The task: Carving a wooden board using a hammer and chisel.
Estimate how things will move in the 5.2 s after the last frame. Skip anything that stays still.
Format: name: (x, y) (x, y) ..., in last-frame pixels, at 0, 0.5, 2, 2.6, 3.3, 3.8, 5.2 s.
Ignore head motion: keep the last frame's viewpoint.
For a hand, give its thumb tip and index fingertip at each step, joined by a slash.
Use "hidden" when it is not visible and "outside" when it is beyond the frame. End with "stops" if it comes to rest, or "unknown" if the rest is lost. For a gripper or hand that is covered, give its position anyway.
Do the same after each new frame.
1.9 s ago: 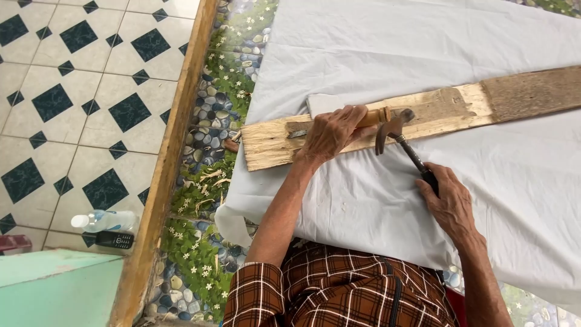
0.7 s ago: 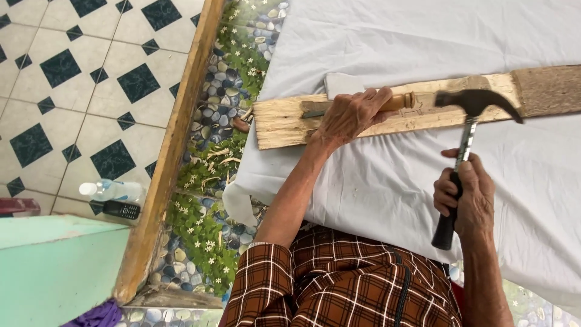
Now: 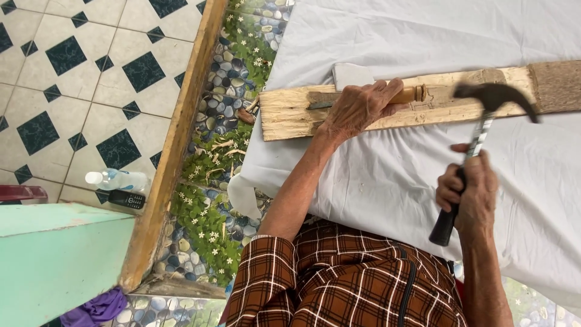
claw hammer with black grip: (474, 150) (458, 154) (483, 138) (446, 151) stops
left hand: (405, 104)/(394, 89) (403, 103)/(393, 89) (401, 104)/(391, 89) (388, 93)/(378, 88) (412, 116)/(401, 91) (402, 111)/(390, 95) (388, 92)/(392, 88)
right hand: (471, 153)/(453, 152) (458, 158)/(438, 157) (476, 146)/(460, 142) (445, 151)/(429, 152) stops

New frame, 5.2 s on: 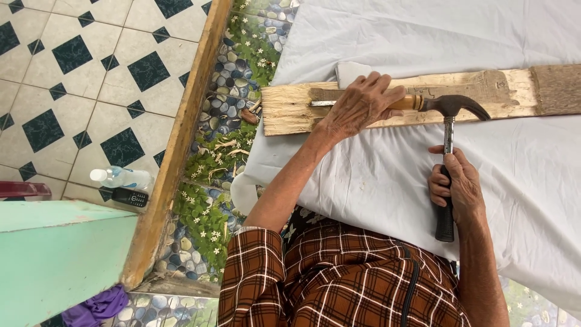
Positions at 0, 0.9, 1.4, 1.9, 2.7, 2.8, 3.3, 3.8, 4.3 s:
claw hammer with black grip: (448, 153) (450, 177) (454, 180) (454, 181) (457, 179) (467, 172) (496, 124) (476, 133) (475, 133)
chisel with wooden handle: (367, 103) (364, 101) (372, 106) (377, 97) (371, 89) stops
left hand: (392, 93)/(395, 90) (400, 107)/(389, 90) (413, 117)/(403, 99) (409, 99)/(406, 85) (402, 88)/(392, 79) (404, 91)/(395, 77) (403, 93)/(395, 77) (402, 93)/(393, 80) (402, 93)/(392, 83)
right hand: (446, 153)/(430, 152) (450, 176)/(432, 171) (453, 181)/(437, 176) (452, 182)/(437, 176) (455, 178)/(440, 175) (466, 173)/(448, 169) (492, 128)/(473, 128) (473, 134)/(454, 136) (470, 137)/(453, 139)

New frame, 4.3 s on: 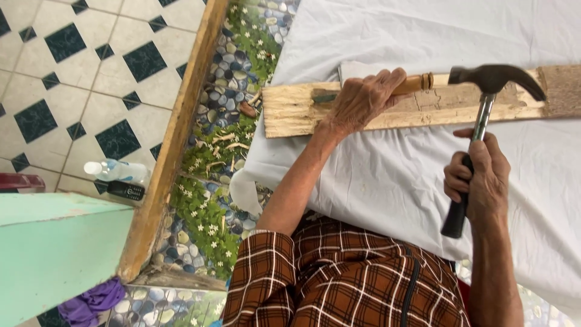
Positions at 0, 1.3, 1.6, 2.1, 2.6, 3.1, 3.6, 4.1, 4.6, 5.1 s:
claw hammer with black grip: (479, 134) (469, 136) (477, 131) (469, 136) (470, 134) (481, 134) (459, 147) stops
chisel with wooden handle: (374, 90) (370, 90) (370, 90) (369, 89) (367, 90) (367, 91) (360, 79) (322, 49) (374, 93) (371, 91)
left hand: (406, 90)/(396, 81) (398, 92)/(393, 82) (398, 89)/(395, 79) (402, 96)/(390, 78) (400, 96)/(387, 81) (397, 88)/(391, 76) (386, 80)/(385, 66) (339, 40)/(347, 24) (408, 102)/(409, 78) (408, 96)/(397, 81)
right hand: (475, 138)/(457, 139) (462, 137)/(448, 135) (472, 132)/(458, 132) (467, 137)/(448, 136) (466, 133)/(450, 133) (479, 133)/(461, 134) (456, 146)/(441, 148) stops

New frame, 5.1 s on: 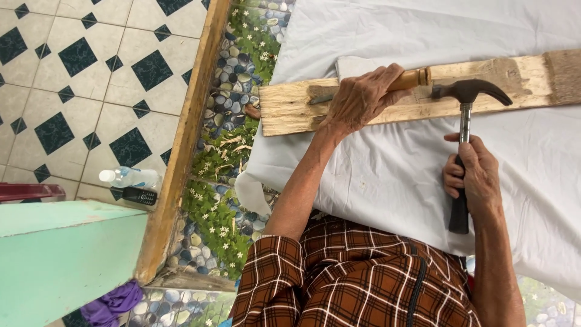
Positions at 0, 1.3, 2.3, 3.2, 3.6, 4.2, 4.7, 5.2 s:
claw hammer with black grip: (464, 142) (452, 150) (501, 129) (451, 154) stops
chisel with wooden handle: (370, 88) (362, 88) (367, 89) (366, 98) (361, 114) (358, 118) (369, 123) (363, 116)
left hand: (408, 91)/(396, 76) (393, 93)/(384, 78) (392, 93)/(385, 82) (392, 103)/(387, 92) (384, 120)/(380, 113) (381, 127)/(384, 116) (390, 135)/(396, 126) (383, 126)/(391, 112)
right hand: (461, 140)/(447, 142) (450, 150)/(431, 148) (497, 132)/(483, 122) (449, 153)/(434, 143) stops

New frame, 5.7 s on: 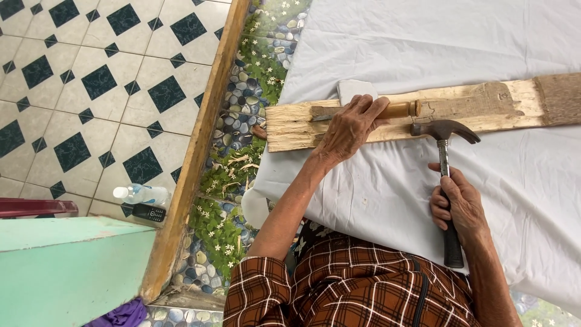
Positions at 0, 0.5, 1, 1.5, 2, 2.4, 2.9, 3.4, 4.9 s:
claw hammer with black grip: (445, 177) (473, 167) (457, 174) (442, 180) (461, 176) (454, 176) (484, 171) (480, 168) (464, 168)
chisel with wooden handle: (366, 113) (365, 118) (366, 120) (363, 120) (362, 118) (362, 118) (359, 118) (359, 116) (354, 113)
left hand: (382, 117)/(386, 104) (383, 123)/(385, 114) (378, 119)/(384, 111) (391, 130)/(381, 117) (379, 117)/(379, 114) (385, 123)/(379, 114) (383, 123)/(377, 114) (379, 124)/(377, 113) (373, 120)/(373, 109)
right hand: (442, 176)/(429, 167) (472, 169)/(456, 158) (452, 176)/(439, 166) (440, 180)/(425, 170) (457, 179)/(443, 167) (453, 177)/(439, 163) (479, 177)/(465, 163) (473, 173)/(467, 159) (462, 171)/(452, 158)

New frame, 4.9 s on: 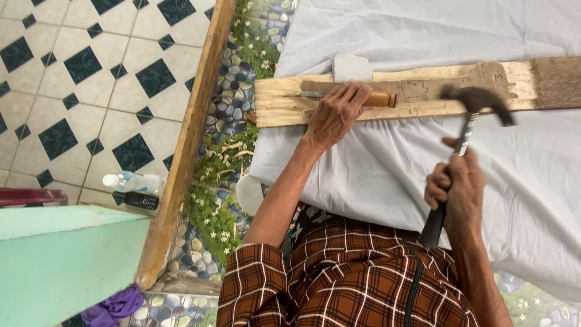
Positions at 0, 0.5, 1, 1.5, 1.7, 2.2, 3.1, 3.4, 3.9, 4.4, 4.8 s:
claw hammer with black grip: (460, 153) (451, 153) (450, 158) (473, 163) (471, 163) (472, 162) (497, 147) (448, 151) (457, 150) (448, 152) (472, 143)
chisel with wooden handle: (350, 96) (346, 95) (343, 96) (356, 118) (364, 122) (368, 114) (367, 108) stops
long wooden board: (457, 90) (457, 90) (462, 88) (468, 96) (473, 99) stops
left hand: (369, 103)/(369, 92) (367, 105)/(367, 91) (353, 123)/(357, 86) (370, 139)/(370, 102) (383, 146)/(378, 109) (391, 120)/(383, 104) (373, 106)/(380, 93) (381, 112)/(377, 101) (371, 102)/(377, 96) (373, 103)/(381, 93) (365, 102)/(378, 93)
right hand: (457, 156)/(448, 143) (449, 152)/(432, 143) (449, 156)/(432, 149) (471, 163)/(454, 151) (472, 161)/(453, 151) (472, 159)/(456, 150) (494, 150)/(478, 139) (447, 148)/(431, 140) (456, 149)/(438, 140) (447, 150)/(433, 141) (465, 142)/(459, 137)

